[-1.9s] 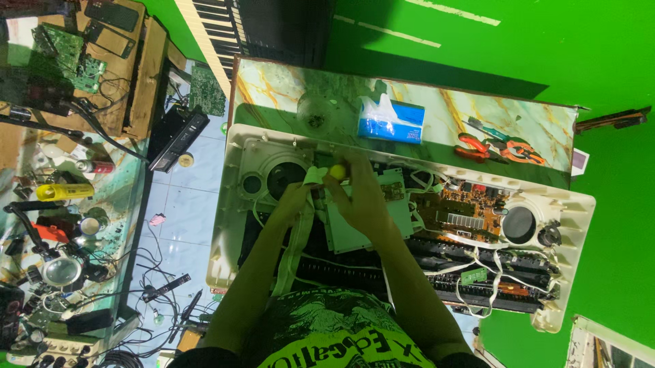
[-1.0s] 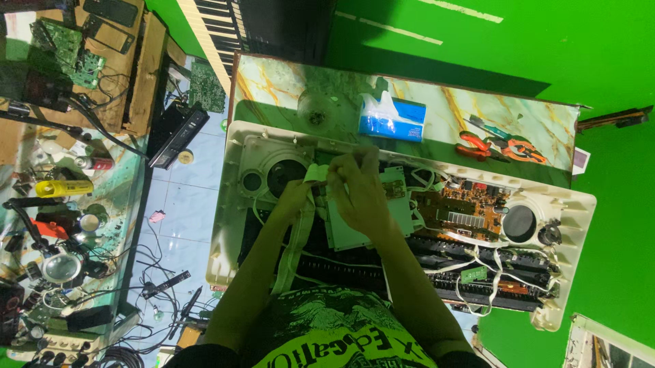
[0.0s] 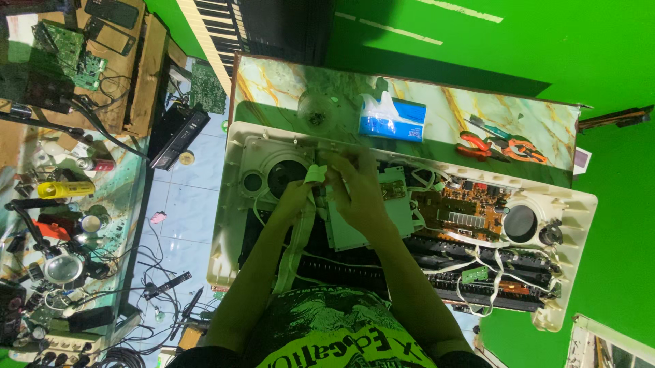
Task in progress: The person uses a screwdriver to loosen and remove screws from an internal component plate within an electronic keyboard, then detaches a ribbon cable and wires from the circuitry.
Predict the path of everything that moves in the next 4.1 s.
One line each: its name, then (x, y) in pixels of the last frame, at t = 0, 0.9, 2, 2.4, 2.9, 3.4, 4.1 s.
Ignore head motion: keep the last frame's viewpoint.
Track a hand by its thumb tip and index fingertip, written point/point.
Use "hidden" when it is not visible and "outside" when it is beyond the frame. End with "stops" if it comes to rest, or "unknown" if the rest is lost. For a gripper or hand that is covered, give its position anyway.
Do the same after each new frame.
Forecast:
red screwdriver with yellow end cap: (334, 174) (340, 187) (347, 209) (350, 212) (363, 209) (350, 201) (352, 188)
left hand: (314, 181)/(322, 186) (314, 180)/(321, 185) (316, 177)/(325, 184) (317, 184)/(322, 183) (320, 186)/(312, 167) (321, 183)/(317, 174) (320, 179)/(317, 172)
right hand: (331, 174)/(328, 156) (338, 189)/(362, 192) (353, 223)/(354, 216) (361, 223)/(359, 219) (382, 221)/(382, 208) (365, 205)/(355, 200) (370, 194)/(360, 187)

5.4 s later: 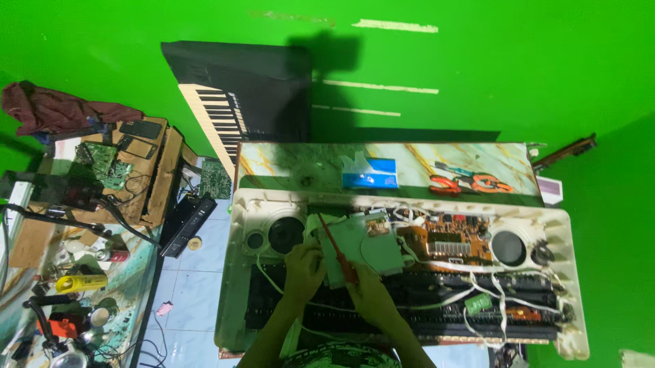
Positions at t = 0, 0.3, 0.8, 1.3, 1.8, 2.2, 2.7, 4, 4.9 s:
clear round bowl of screws: (306, 176) (306, 176) (306, 176) (306, 176) (303, 180) (307, 175) (313, 181) (303, 212) (298, 176)
left hand: (324, 262)/(321, 254) (336, 283)/(333, 275) (337, 272)/(335, 267) (316, 205)/(319, 210) (290, 189)/(286, 187) (293, 186)/(287, 184) (297, 181)/(295, 177) (280, 219)/(279, 209) (285, 191)/(277, 186)
right hand: (349, 285)/(352, 262) (344, 295)/(351, 270) (347, 284)/(346, 270) (326, 211)/(323, 203) (319, 188)/(321, 185) (312, 184)/(318, 182) (324, 185)/(328, 180) (321, 206)/(320, 198) (312, 178)/(312, 169)

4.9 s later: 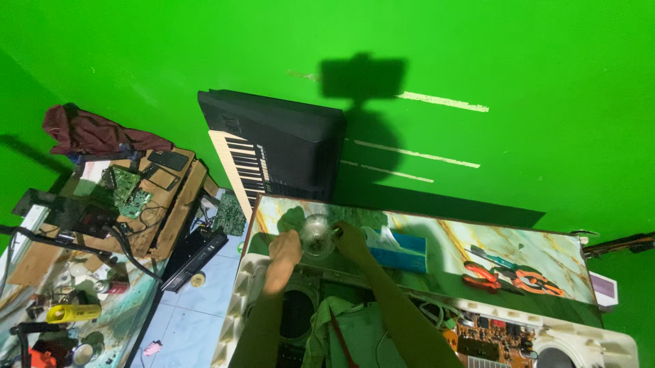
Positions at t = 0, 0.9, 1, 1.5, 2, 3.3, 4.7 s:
red screwdriver with yellow end cap: (343, 342) (343, 342) (345, 355) outside outside (410, 346) (401, 341)
left hand: (301, 251)/(293, 243) (316, 327)/(315, 320) (324, 354)/(322, 344) outside/(322, 364) outside (394, 332)/(382, 310) (370, 329)/(361, 318)
right hand: (332, 238)/(333, 228) (349, 342)/(352, 323) (347, 367)/(354, 347) outside outside outside/(429, 367) outside/(419, 351)

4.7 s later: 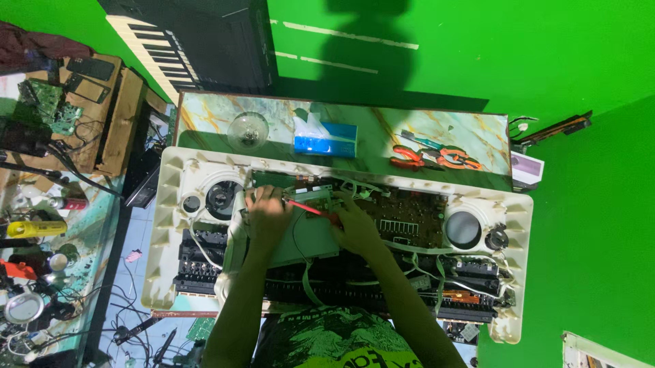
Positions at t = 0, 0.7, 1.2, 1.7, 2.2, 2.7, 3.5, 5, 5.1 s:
red screwdriver with yellow end cap: (324, 214) (321, 205) (330, 201) (349, 194) (362, 182) (355, 182) (357, 180) (355, 172) (354, 172)
left hand: (289, 200)/(280, 192) (276, 198)/(279, 183) (285, 193)/(283, 186) (314, 191)/(311, 186) (318, 192)/(312, 188) (315, 190)/(307, 186) (319, 192)/(311, 186) (324, 185)/(326, 180) (322, 184)/(323, 180)
right hand: (332, 228)/(335, 216) (332, 221)/(338, 211) (341, 216)/(345, 204) (351, 206)/(363, 193) (356, 182)/(360, 172) (346, 184)/(351, 173) (347, 180)/(354, 171) (362, 166)/(347, 168) (362, 165)/(349, 171)

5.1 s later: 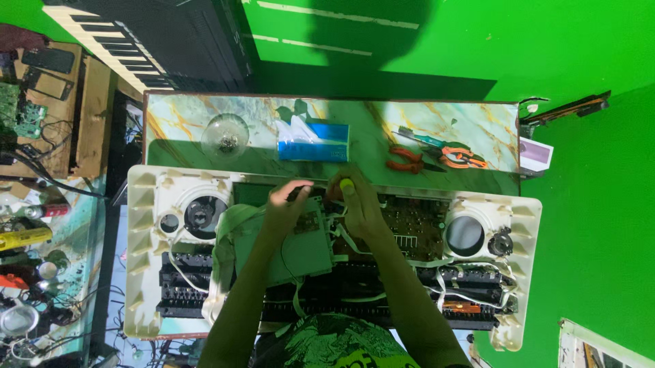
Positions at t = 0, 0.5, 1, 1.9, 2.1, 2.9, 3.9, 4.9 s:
red screwdriver with yellow end cap: (340, 189) (336, 192) (332, 193) (331, 193) (330, 193) (328, 193) stops
left hand: (308, 191)/(309, 185) (304, 190)/(305, 182) (312, 194)/(312, 184) (312, 193)/(313, 183) (313, 193)/(314, 184) (323, 197)/(321, 181) (308, 190)/(309, 186) (308, 203)/(316, 188)
right hand: (349, 183)/(334, 186) (345, 185)/(331, 185) (339, 184)/(325, 186) (334, 186)/(324, 187) (334, 186)/(323, 186) (334, 189)/(325, 181) (310, 188)/(320, 176) (323, 189)/(324, 175)

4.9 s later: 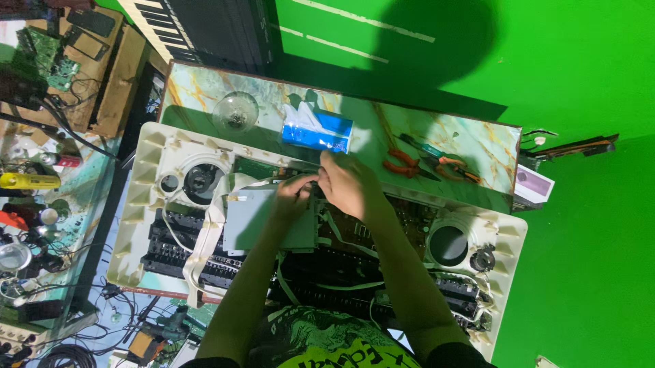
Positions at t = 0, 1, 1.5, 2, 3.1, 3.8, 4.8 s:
left hand: (306, 189)/(316, 175) (309, 186)/(315, 180) (317, 192)/(320, 182) (302, 183)/(307, 176) (303, 186)/(304, 187) stops
right hand: (320, 174)/(324, 161) (320, 186)/(321, 182) (313, 181)/(318, 181) (319, 194)/(338, 193) (330, 204)/(338, 207) (336, 203)/(322, 201) (319, 191)/(320, 191)

